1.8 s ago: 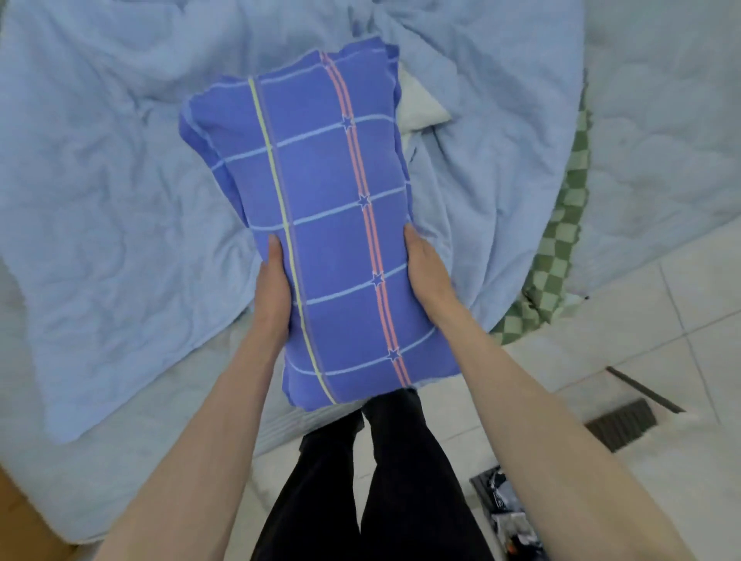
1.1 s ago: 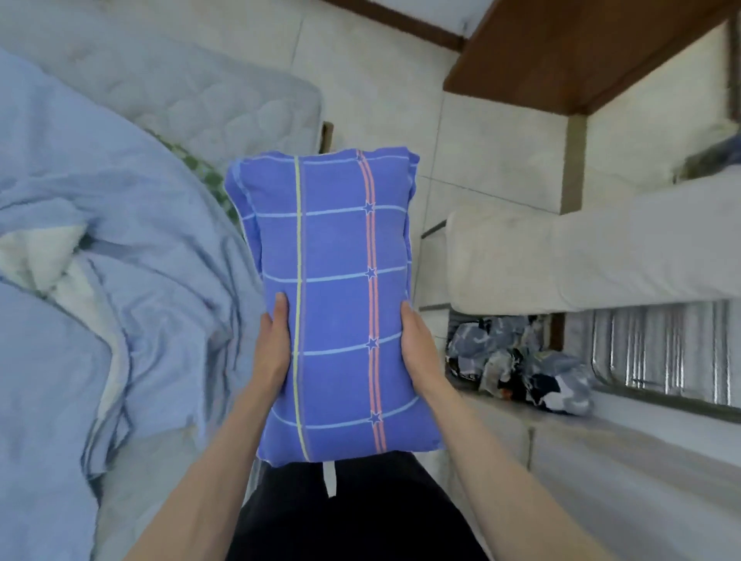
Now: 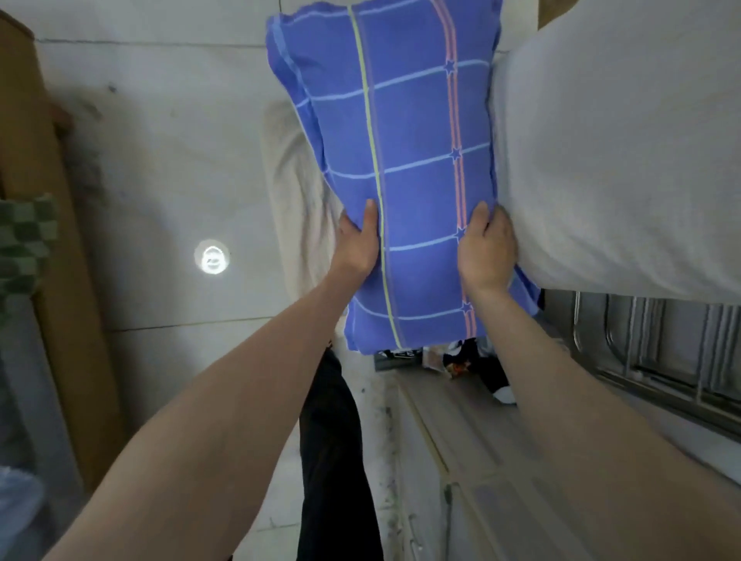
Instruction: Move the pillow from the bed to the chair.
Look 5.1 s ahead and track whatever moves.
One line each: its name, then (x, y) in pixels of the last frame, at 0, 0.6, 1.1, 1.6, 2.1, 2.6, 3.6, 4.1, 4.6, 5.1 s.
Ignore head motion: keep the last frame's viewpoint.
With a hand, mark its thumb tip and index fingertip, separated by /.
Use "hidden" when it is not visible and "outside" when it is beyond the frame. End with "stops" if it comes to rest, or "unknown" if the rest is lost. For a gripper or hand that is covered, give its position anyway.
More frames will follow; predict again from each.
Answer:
blue plaid pillow: (411, 168) (272, 137) stops
left hand: (371, 204)/(363, 204) outside outside outside outside outside outside outside unknown
right hand: (485, 210)/(491, 216) (217, 539)/(246, 530) outside outside outside outside outside unknown

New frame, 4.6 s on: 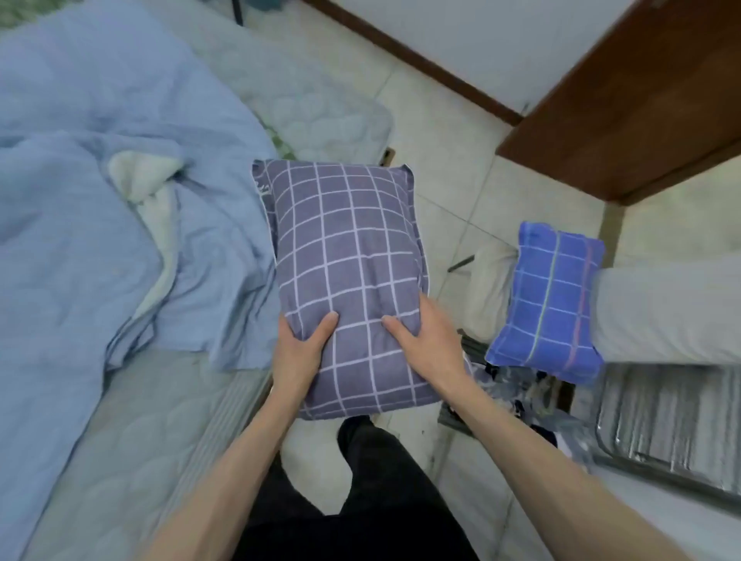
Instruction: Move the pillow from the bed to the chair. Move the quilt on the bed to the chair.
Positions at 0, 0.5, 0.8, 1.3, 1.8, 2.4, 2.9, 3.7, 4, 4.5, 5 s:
purple grid-pattern pillow: (351, 283) (627, 268) (638, 253) (588, 280) (588, 341) stops
light blue quilt: (116, 220) (116, 220) (116, 220) (116, 220) (116, 220) (116, 220) (116, 220) (124, 220) (66, 181) outside (63, 213)
left hand: (334, 312)/(302, 299) (613, 281)/(568, 260) (626, 269)/(591, 260) (593, 318)/(562, 312) (547, 276)/(531, 280) (365, 426)/(379, 432) (178, 284)/(184, 298) (113, 270)/(106, 268) outside outside outside
right hand: (386, 312)/(402, 289) (657, 302)/(669, 299) (675, 282)/(692, 281) (619, 325)/(637, 331) (599, 313)/(591, 318) (405, 267)/(410, 275) (334, 229)/(338, 235) (219, 188)/(217, 194) (158, 137)/(144, 131) outside (120, 194)/(87, 195)

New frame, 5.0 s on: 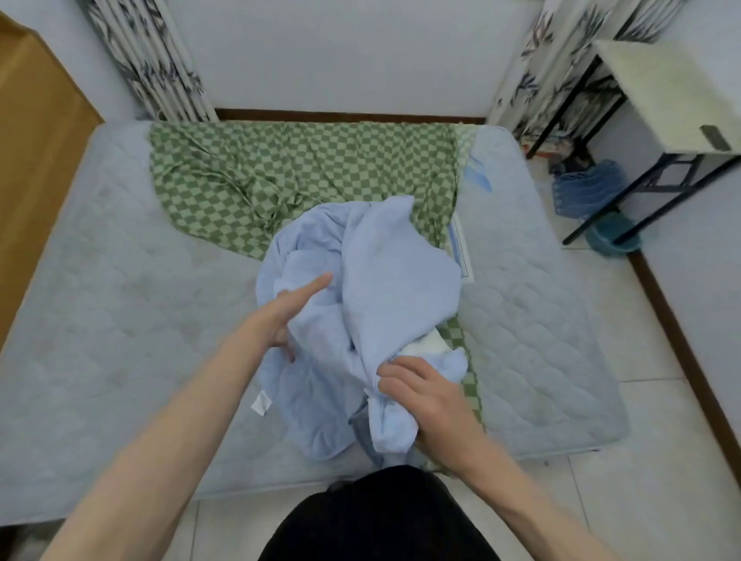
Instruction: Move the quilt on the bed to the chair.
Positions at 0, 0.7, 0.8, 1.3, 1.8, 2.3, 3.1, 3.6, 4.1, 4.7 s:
light blue quilt: (359, 307) (432, 380) (443, 393) (564, 542) outside outside outside outside outside outside
left hand: (335, 280)/(303, 293) (451, 405)/(473, 405) (473, 416)/(491, 436) (525, 544)/(594, 466) outside outside outside outside outside outside
right hand: (396, 396)/(383, 389) (480, 431)/(529, 348) unknown

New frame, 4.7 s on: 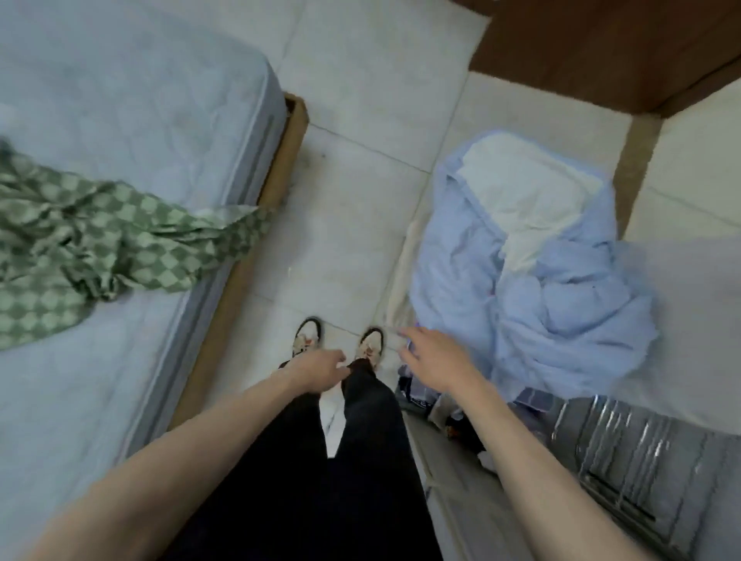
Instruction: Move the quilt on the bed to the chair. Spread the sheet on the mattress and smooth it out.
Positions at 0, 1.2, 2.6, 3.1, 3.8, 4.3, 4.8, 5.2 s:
green checkered sheet: (93, 249) outside (49, 194) (14, 198) outside outside outside outside
left hand: (348, 366)/(340, 361) (76, 292)/(99, 305) (94, 291)/(99, 300) outside/(5, 289) (14, 407)/(44, 391) (54, 466)/(90, 453) (83, 433)/(91, 424) (129, 549)/(150, 539)
right hand: (402, 345)/(401, 333) (128, 210)/(147, 192) (152, 181)/(156, 180) (93, 230)/(81, 212) (54, 281)/(53, 263) (62, 350)/(68, 330) (65, 383)/(67, 367) (71, 382)/(70, 360)

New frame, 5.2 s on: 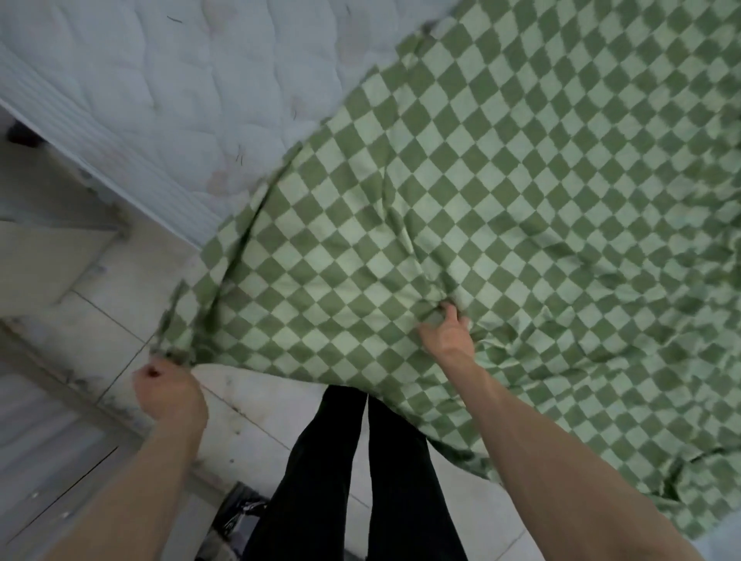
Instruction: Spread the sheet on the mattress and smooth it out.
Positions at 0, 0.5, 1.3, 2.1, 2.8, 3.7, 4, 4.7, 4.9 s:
green checkered sheet: (533, 231) (518, 215) (492, 139) (375, 72) (394, 8) outside outside outside outside
left hand: (165, 362)/(170, 371) (271, 194)/(227, 189) (265, 206)/(274, 228) (3, 123)/outside (107, 94)/(109, 90) (67, 81)/(96, 75) (23, 59)/(65, 89) (101, 68)/(106, 82) outside
right hand: (417, 319)/(442, 303) (410, 327)/(443, 304) (384, 263)/(414, 262) (308, 178)/(356, 207) (251, 128)/(295, 141) outside outside outside outside

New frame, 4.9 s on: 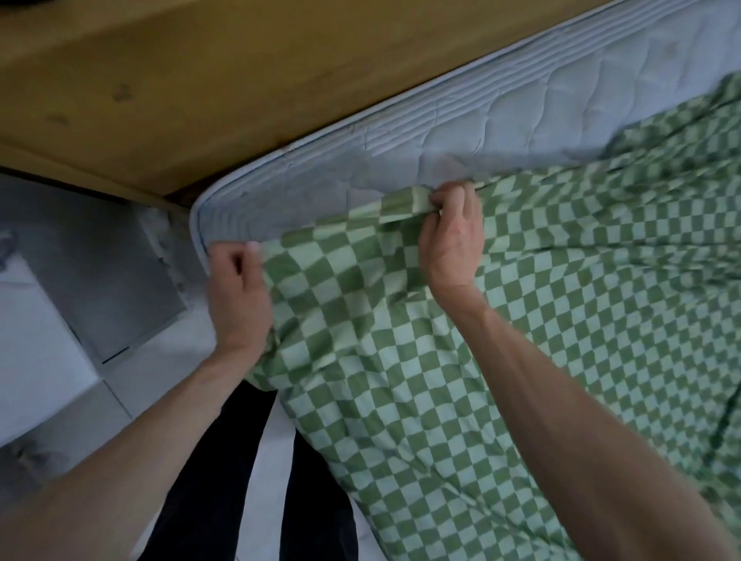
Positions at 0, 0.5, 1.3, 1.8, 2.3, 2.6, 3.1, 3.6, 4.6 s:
green checkered sheet: (579, 347) (561, 314) (459, 295) (430, 309) (414, 305) (404, 305) (400, 304) (454, 307) (491, 338)
left hand: (252, 243)/(256, 253) (267, 287)/(262, 276) (157, 326)/(154, 323) (132, 287)/(185, 303) (119, 371)/(91, 374) (105, 293)/(131, 302) (106, 321)/(61, 290) (294, 389)/(281, 377) (322, 331)/(321, 306)
right hand: (443, 212)/(441, 205) (400, 238)/(397, 221) (327, 147)/(328, 139) (303, 203)/(300, 192) (240, 171)/(241, 169) (271, 184)/(272, 174) (259, 187)/(260, 156) (379, 373)/(409, 371) (398, 479)/(401, 479)

